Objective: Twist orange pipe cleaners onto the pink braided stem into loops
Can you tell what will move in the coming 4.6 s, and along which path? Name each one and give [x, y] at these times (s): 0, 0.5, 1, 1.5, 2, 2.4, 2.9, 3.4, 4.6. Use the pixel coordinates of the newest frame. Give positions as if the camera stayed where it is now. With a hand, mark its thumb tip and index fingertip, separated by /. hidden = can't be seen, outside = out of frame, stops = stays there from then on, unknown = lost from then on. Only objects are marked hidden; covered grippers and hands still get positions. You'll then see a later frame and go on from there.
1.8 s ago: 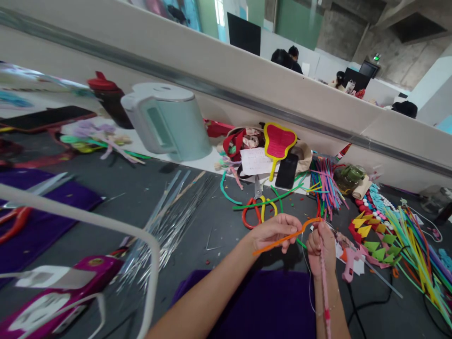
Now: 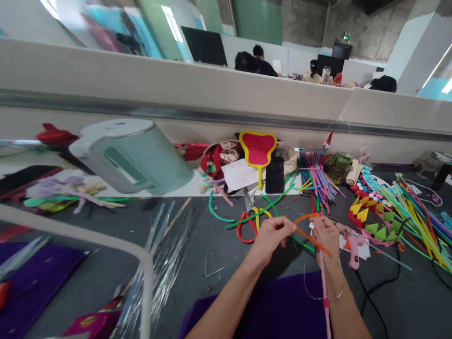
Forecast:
orange pipe cleaner: [296, 225] [292, 227] [293, 227] [296, 225] [297, 233] [294, 234] [296, 228] [295, 227] [285, 240]
pink braided stem: [324, 282] [322, 281] [325, 288] [323, 284] [332, 286] [331, 286] [332, 289] [325, 287] [328, 286]
left hand: [298, 226]/[293, 233] [287, 232]/[286, 238] [292, 233]/[290, 237] [303, 232]/[293, 231] [296, 230]/[304, 240] [293, 241]/[294, 252] [294, 239]/[289, 244] [293, 232]/[290, 240] [294, 235]/[291, 242]
right hand: [315, 217]/[311, 222] [312, 220]/[306, 225] [314, 221]/[308, 225] [317, 220]/[311, 224] [317, 222]/[308, 227] [313, 225]/[305, 231] [313, 223]/[307, 229] stops

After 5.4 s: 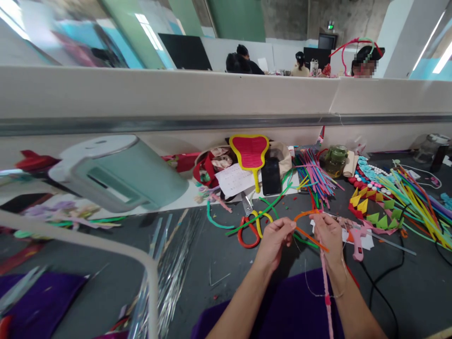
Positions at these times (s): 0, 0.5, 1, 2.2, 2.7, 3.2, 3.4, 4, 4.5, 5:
orange pipe cleaner: [295, 222] [294, 221] [293, 225] [289, 225] [290, 224] [293, 224] [292, 223] [294, 231] [291, 235] [291, 230]
left hand: [297, 223]/[292, 230] [295, 231]/[295, 229] [295, 228]/[292, 231] [287, 231]/[285, 235] [291, 229]/[288, 233] [299, 230]/[295, 230] [296, 228]/[292, 231] [291, 232]/[300, 238] [291, 240]/[294, 244] [293, 236]/[289, 241]
right hand: [316, 215]/[310, 218] [314, 215]/[309, 220] [313, 216]/[309, 220] [309, 218]/[305, 222] [312, 218]/[307, 222] [314, 217]/[309, 221] [312, 218]/[308, 223] [314, 217]/[306, 222] [312, 219]/[305, 226] [312, 220]/[308, 223]

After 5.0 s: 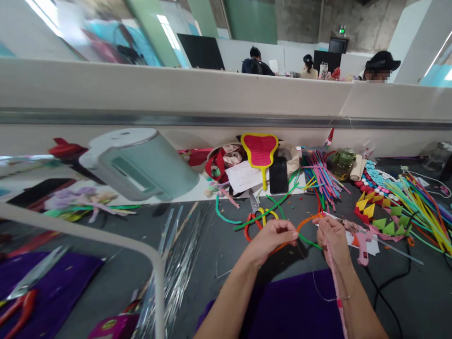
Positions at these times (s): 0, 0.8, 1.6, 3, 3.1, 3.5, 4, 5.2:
orange pipe cleaner: [298, 229] [293, 238] [296, 234] [295, 234] [295, 234] [292, 233] [298, 226] [300, 225]
pink braided stem: [335, 281] [333, 280] stops
left hand: [300, 235]/[296, 240] [292, 236]/[295, 237] [303, 230]/[304, 233] [301, 233]/[302, 232] [301, 233]/[302, 233] [299, 234]/[299, 235] stops

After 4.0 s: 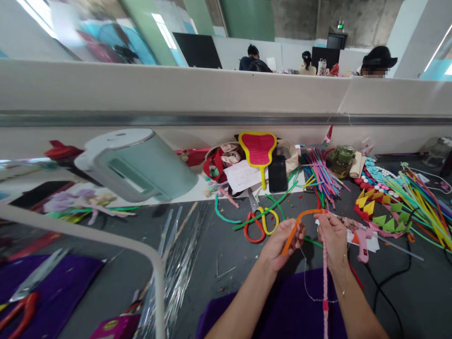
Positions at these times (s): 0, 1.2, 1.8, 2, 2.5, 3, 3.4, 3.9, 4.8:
orange pipe cleaner: [297, 224] [299, 223] [304, 227] [301, 225] [303, 233] [302, 231] [302, 229] [299, 224] [299, 231]
pink braided stem: [326, 279] [329, 279] [335, 279] [336, 277] [341, 276] [341, 277] [343, 279] [327, 281] [332, 280]
left hand: [298, 225]/[297, 232] [303, 228]/[297, 232] [306, 228]/[302, 227] [308, 230]/[303, 229] [302, 228]/[313, 236] [305, 242]/[306, 247] [304, 238]/[299, 243] [300, 229]/[294, 239] [301, 226]/[303, 230]
right hand: [321, 216]/[315, 217] [322, 216]/[315, 218] [326, 214]/[319, 218] [324, 215]/[316, 219] [324, 216]/[315, 220] [319, 218]/[310, 224] [326, 216]/[318, 221] [313, 221]/[311, 230] [321, 216]/[316, 218]

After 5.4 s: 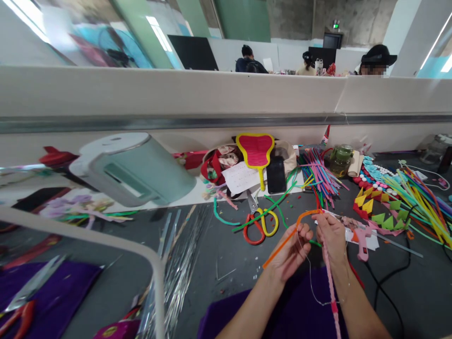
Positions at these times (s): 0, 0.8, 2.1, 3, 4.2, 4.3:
orange pipe cleaner: [295, 232] [299, 221] [300, 232] stops
pink braided stem: [330, 279] [329, 277] [342, 279] [336, 281] [331, 278] [331, 278]
left hand: [299, 232]/[298, 232] [301, 225]/[297, 232] [301, 236]/[308, 241] [302, 236]/[294, 241] [303, 233]/[303, 232] [301, 234]/[302, 235]

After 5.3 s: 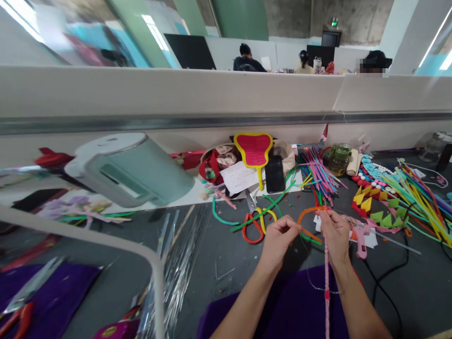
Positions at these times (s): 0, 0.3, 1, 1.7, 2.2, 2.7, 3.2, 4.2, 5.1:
pink braided stem: [327, 276] [326, 276] [331, 276] [335, 274] [334, 275] [338, 276] [338, 276] [329, 276] [332, 275]
left hand: [302, 227]/[296, 234] [301, 229]/[297, 232] [304, 227]/[299, 226] [308, 253]/[310, 225] [306, 240]/[305, 238] [303, 240]/[302, 245] [297, 240]/[299, 246] [298, 232]/[293, 239] [298, 237]/[304, 237]

